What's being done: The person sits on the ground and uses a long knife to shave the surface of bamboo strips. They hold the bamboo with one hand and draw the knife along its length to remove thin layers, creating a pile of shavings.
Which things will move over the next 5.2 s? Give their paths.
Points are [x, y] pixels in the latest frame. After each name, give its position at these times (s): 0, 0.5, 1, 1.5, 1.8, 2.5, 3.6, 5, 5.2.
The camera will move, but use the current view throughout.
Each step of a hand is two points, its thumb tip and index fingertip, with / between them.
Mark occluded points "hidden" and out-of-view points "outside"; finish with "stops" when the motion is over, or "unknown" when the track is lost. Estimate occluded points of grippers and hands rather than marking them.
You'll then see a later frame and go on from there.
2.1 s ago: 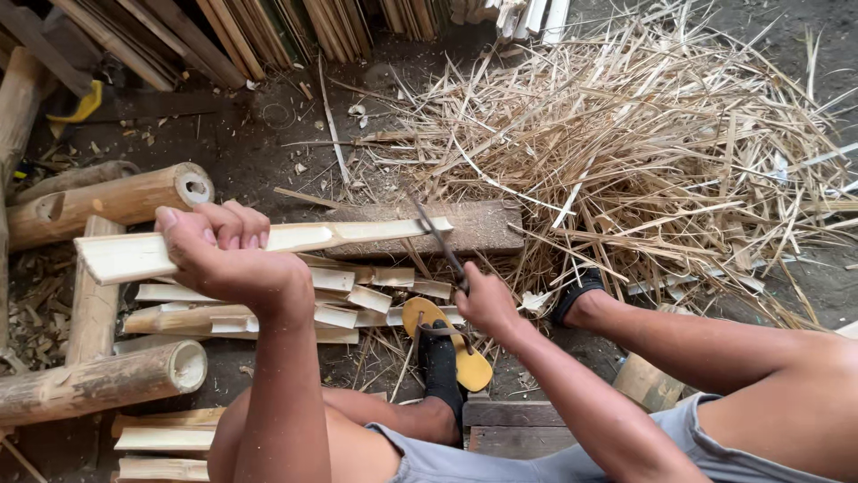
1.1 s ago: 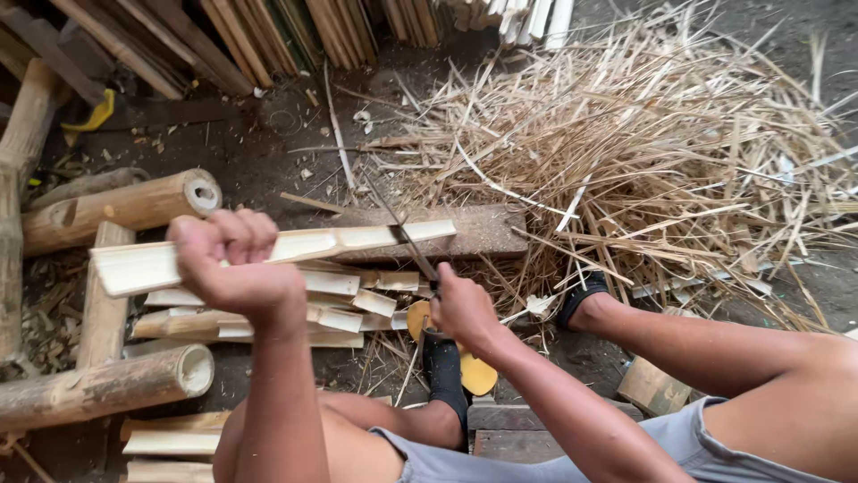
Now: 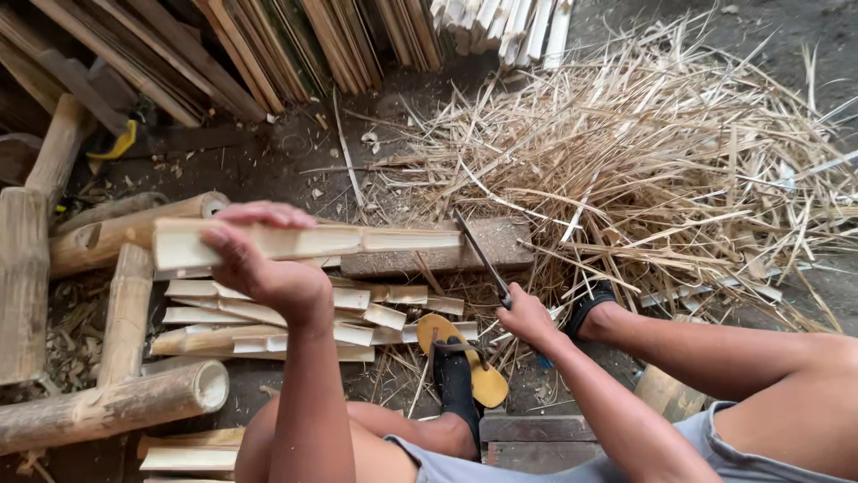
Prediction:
long knife: [485, 263] [438, 277] [481, 267] [446, 284] [464, 271] [484, 264] [454, 251] [462, 246] [456, 239]
split bamboo strip: [308, 241] [324, 254] [309, 251] [318, 253] [312, 243] [299, 245] [313, 208] [293, 202] [297, 204]
left hand: [200, 224]/[252, 213] [244, 215]/[282, 255] [218, 204]/[253, 243] [255, 224]/[271, 258] [237, 217]/[256, 249] [198, 204]/[238, 236] [294, 183]/[283, 193] [264, 174]/[257, 179] [267, 172]/[257, 176]
right hand: [503, 304]/[510, 291] [463, 315]/[467, 303] [492, 318]/[498, 307] [469, 328]/[475, 315] [490, 321]/[496, 307] [493, 313]/[503, 299] [484, 305]/[489, 295] [492, 303]/[497, 282] [483, 298]/[487, 283]

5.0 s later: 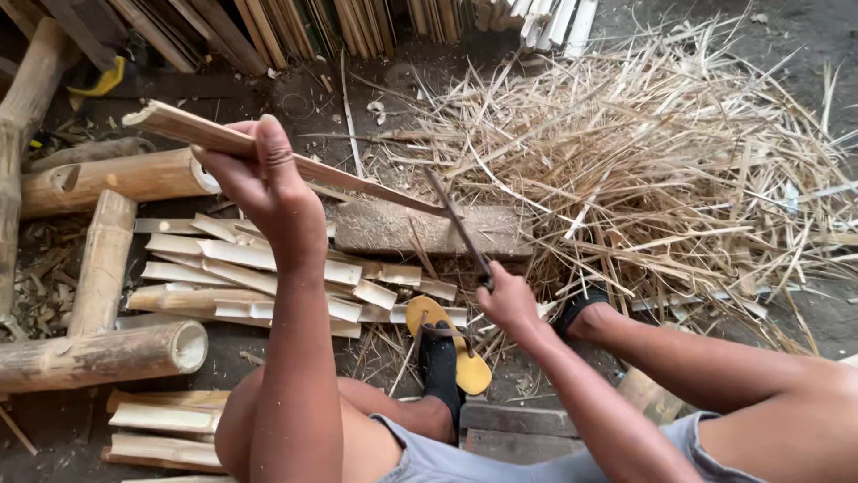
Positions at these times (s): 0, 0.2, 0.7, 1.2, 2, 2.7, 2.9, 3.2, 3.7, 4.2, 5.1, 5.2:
long knife: [461, 231] [455, 223] [481, 243] [466, 239] [301, 350] [320, 284] [318, 275] [316, 250] [449, 189] [504, 153] [454, 102] [450, 104]
split bamboo strip: [302, 166] [306, 170] [316, 170] [276, 166] [190, 400] [175, 438] stops
split bamboo strip: [248, 276] [248, 276] [248, 276] [248, 276] [248, 276] [248, 276] [247, 284] [218, 282] [398, 187] [443, 156] [447, 197] [447, 198]
left hand: [267, 132]/[258, 136] [271, 130]/[260, 133] [280, 125]/[272, 132] [393, 189]/[400, 190] [276, 388]/[283, 384] [337, 298]/[329, 310] [332, 298]/[333, 301] [324, 290]/[328, 291] [388, 210]/[387, 189] [451, 159]/[443, 160] [466, 197]/[448, 182] [464, 197]/[446, 181]
right hand: [485, 291]/[492, 271] [476, 285]/[481, 271] [490, 298]/[500, 285] [478, 291]/[484, 288] [349, 369]/[349, 352] [350, 328]/[359, 324] [350, 321]/[360, 315] [355, 306]/[356, 290] [465, 256]/[478, 251] [519, 257]/[529, 254] [489, 243]/[491, 209] [488, 244]/[489, 217]

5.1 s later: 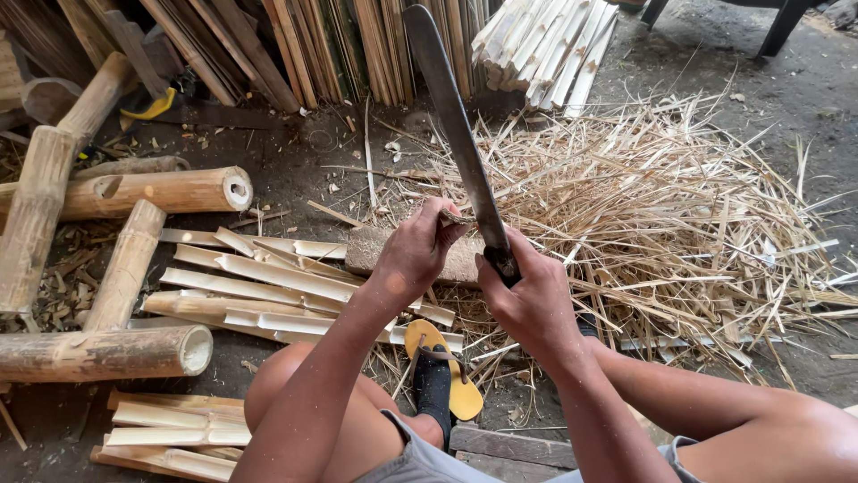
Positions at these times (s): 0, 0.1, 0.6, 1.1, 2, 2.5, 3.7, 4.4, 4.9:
long knife: [460, 148] [457, 149] [431, 157] [465, 226] [487, 277] [437, 251] [432, 245] [471, 277] [417, 264]
split bamboo strip: [449, 221] [450, 222] [439, 209] [433, 173] [432, 146] [361, 228] [335, 229] [337, 223] [364, 246]
left hand: [465, 225]/[451, 212] [464, 226]/[450, 212] [459, 210]/[428, 188] [446, 117]/[413, 107] [434, 54]/[401, 8] [293, 193]/[313, 211] [241, 188]/[265, 201] [240, 176]/[266, 196] [296, 216]/[316, 241]
right hand: [482, 261]/[485, 234] [480, 262]/[483, 240] [460, 256]/[469, 254] [475, 275]/[487, 267] [493, 313]/[495, 317] [470, 321]/[473, 311] [454, 305]/[459, 290] [485, 324]/[494, 310] [432, 316]/[444, 303]

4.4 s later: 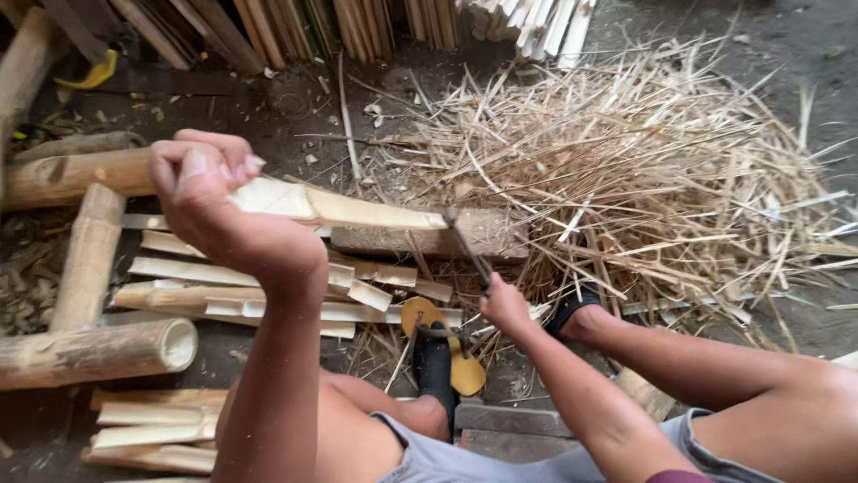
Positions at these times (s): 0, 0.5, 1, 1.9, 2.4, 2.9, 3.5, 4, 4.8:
long knife: [468, 250] [414, 247] [432, 224] [463, 239] [412, 223] [415, 249] [479, 237] [434, 218] [478, 254]
split bamboo strip: [319, 205] [359, 233] [335, 217] [308, 202] [368, 203] [353, 208] [309, 198] [330, 200] [304, 215]
left hand: [187, 160]/[226, 184] [264, 210]/[294, 239] [216, 180]/[241, 210] [134, 157]/[209, 152] [267, 165]/[313, 215] [241, 162]/[288, 214] [126, 132]/[195, 173] [171, 135]/[246, 183] [104, 152]/[188, 186]
right hand: [485, 298]/[494, 283] [435, 303]/[447, 287] [456, 282]/[457, 265] [479, 287]/[488, 278] [464, 317]/[474, 297] [456, 306]/[461, 296] [492, 276]/[495, 255] [460, 289]/[464, 277] [490, 293]/[501, 278]

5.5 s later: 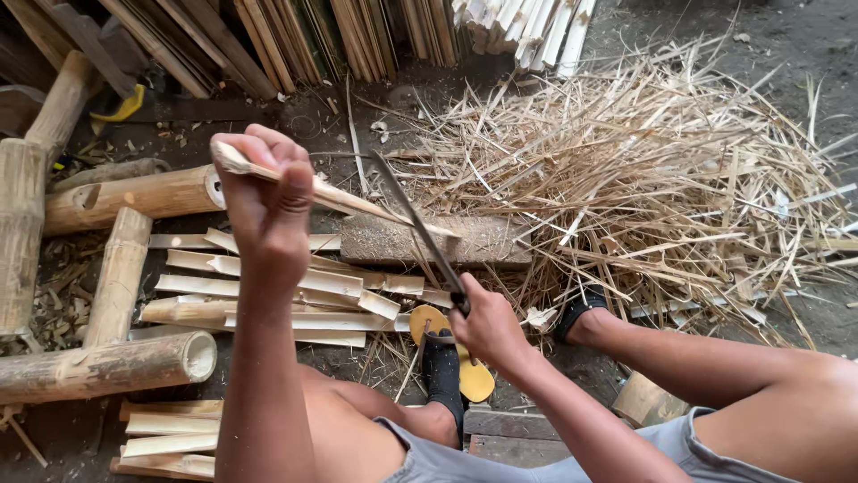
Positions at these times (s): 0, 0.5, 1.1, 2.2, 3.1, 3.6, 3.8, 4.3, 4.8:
long knife: [422, 231] [469, 245] [432, 226] [441, 227] [454, 259] [446, 238] [423, 233] [495, 265] [510, 237]
split bamboo strip: [335, 197] [312, 174] [344, 192] [313, 176] [306, 203] [311, 193] [317, 194] [355, 198] [404, 200]
left hand: [300, 162]/[278, 168] [263, 140]/[241, 148] [321, 145]/[290, 168] [259, 121]/[251, 133] [196, 158]/[221, 159] [232, 160]/[215, 144] [243, 161]/[191, 147] [293, 151]/[344, 159] [412, 157]/[407, 169]
right hand: [453, 302]/[458, 293] [486, 295]/[494, 288] [459, 304]/[464, 293] [469, 292]/[474, 275] [474, 306]/[480, 295] [481, 301]/[480, 290] [448, 299]/[455, 280] [508, 311]/[514, 302] [522, 293]/[531, 281]

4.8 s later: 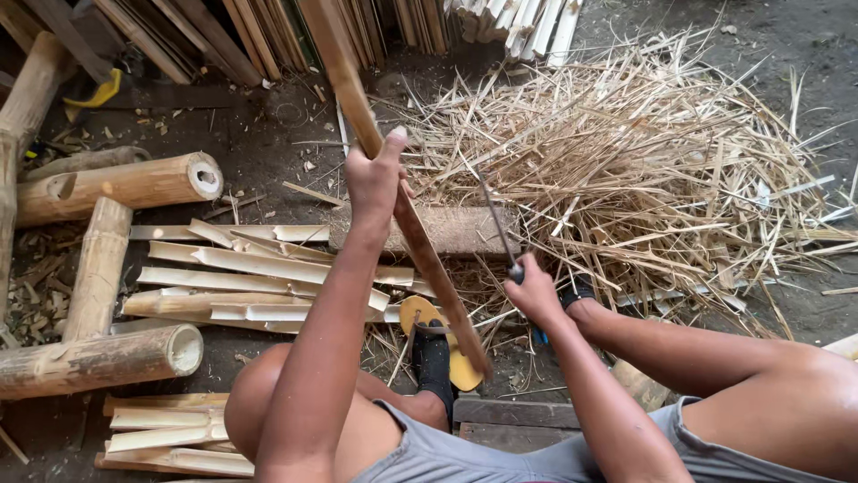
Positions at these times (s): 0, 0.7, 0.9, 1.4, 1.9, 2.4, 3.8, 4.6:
long knife: [499, 225] [438, 236] [352, 228] [411, 244] [355, 229] [368, 233] [422, 221] [456, 243]
split bamboo strip: [391, 188] [321, 207] [324, 217] [321, 218] [309, 216] [297, 204] [294, 212] [299, 205]
left hand: [399, 144]/[395, 156] [223, 164]/[272, 197] [250, 183]/[286, 198] [251, 189]/[279, 202] [234, 175]/[272, 198] [220, 171]/[261, 194] [191, 168]/[208, 204] [189, 167]/[243, 176]
right hand: [510, 282]/[520, 269] [464, 300]/[470, 290] [410, 307]/[424, 287] [440, 290]/[443, 276] [426, 300]/[432, 286] [431, 297]/[432, 280] [442, 278]/[447, 257] [473, 291]/[483, 275]

